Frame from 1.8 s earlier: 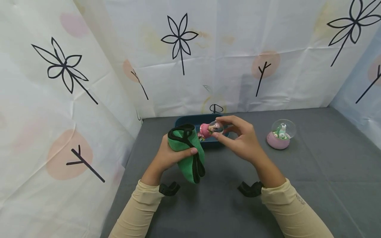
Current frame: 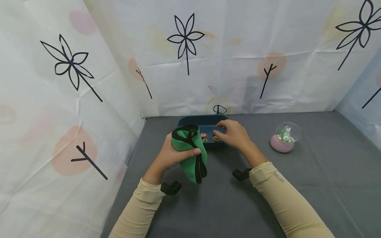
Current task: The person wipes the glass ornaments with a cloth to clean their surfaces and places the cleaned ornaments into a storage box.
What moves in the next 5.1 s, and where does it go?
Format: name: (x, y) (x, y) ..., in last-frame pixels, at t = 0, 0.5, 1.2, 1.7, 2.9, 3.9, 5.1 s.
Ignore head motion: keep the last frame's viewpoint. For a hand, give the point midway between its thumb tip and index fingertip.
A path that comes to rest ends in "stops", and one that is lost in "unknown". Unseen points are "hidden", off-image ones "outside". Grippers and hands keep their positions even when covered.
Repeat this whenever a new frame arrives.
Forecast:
large snow globe with pale pink base: (285, 138) (285, 138) (285, 138) (285, 138) (285, 139) (285, 141) (250, 133)
right hand: (215, 130) (225, 128) (266, 120) (286, 124) (286, 140) (283, 146) (256, 135)

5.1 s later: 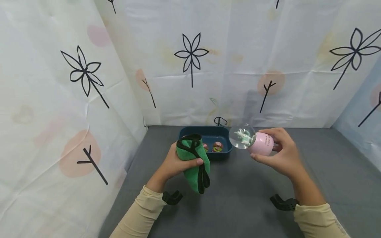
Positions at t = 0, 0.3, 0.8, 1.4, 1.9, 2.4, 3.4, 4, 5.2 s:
large snow globe with pale pink base: (251, 140) (237, 145) (220, 153) (210, 155) (209, 155) (211, 153) (212, 153) (208, 151) (211, 153)
right hand: (256, 145) (243, 150) (226, 158) (215, 159) (218, 160) (219, 159) (219, 153) (219, 157) (217, 154)

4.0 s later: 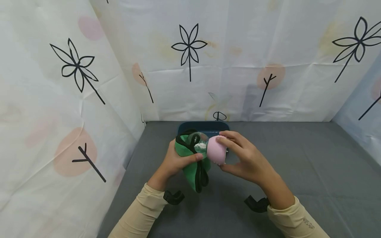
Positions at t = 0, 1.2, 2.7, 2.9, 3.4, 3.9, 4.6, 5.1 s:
left hand: (201, 147) (203, 150) (202, 151) (197, 146) (194, 143) (198, 149) (204, 152) (198, 146)
right hand: (218, 154) (216, 150) (217, 156) (212, 153) (213, 152) (210, 155) (217, 151) (216, 148)

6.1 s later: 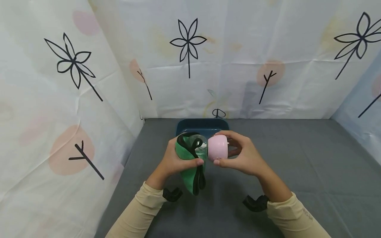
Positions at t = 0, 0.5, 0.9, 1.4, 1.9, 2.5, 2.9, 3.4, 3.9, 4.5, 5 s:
large snow globe with pale pink base: (208, 147) (214, 148) (226, 147) (213, 155) (213, 154) (222, 147) (230, 139) (230, 141) (236, 131) (226, 141) (216, 148)
left hand: (201, 150) (194, 146) (193, 147) (201, 148) (202, 149) (197, 146) stops
right hand: (214, 150) (218, 150) (221, 147) (207, 156) (206, 154) (218, 142) (225, 138) (227, 140) (233, 128) (223, 144) (210, 151)

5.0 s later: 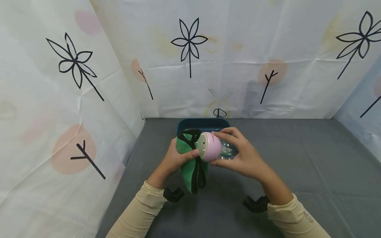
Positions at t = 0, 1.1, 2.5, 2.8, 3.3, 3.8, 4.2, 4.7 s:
large snow globe with pale pink base: (217, 147) (213, 149) (208, 143) (207, 148) (210, 143) (211, 142) (211, 147) (211, 148)
left hand: (198, 146) (198, 145) (197, 143) (200, 146) (201, 145) (190, 145) (192, 145) (194, 142)
right hand: (212, 151) (218, 155) (212, 149) (208, 155) (216, 142) (219, 142) (217, 145) (216, 151)

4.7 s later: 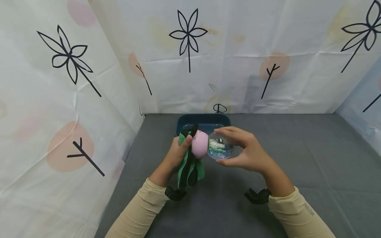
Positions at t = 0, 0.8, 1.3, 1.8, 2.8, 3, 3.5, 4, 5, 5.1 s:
green cloth with black trim: (189, 159) (189, 147) (192, 144) (196, 148) (197, 155) (197, 155) (194, 154) (195, 149) (193, 154) (193, 153)
large snow globe with pale pink base: (211, 145) (215, 131) (213, 134) (212, 136) (212, 141) (213, 142) (211, 139) stops
left hand: (194, 140) (180, 138) (187, 131) (193, 137) (200, 142) (200, 142) (196, 140) stops
right hand: (216, 148) (221, 133) (216, 138) (216, 138) (216, 144) stops

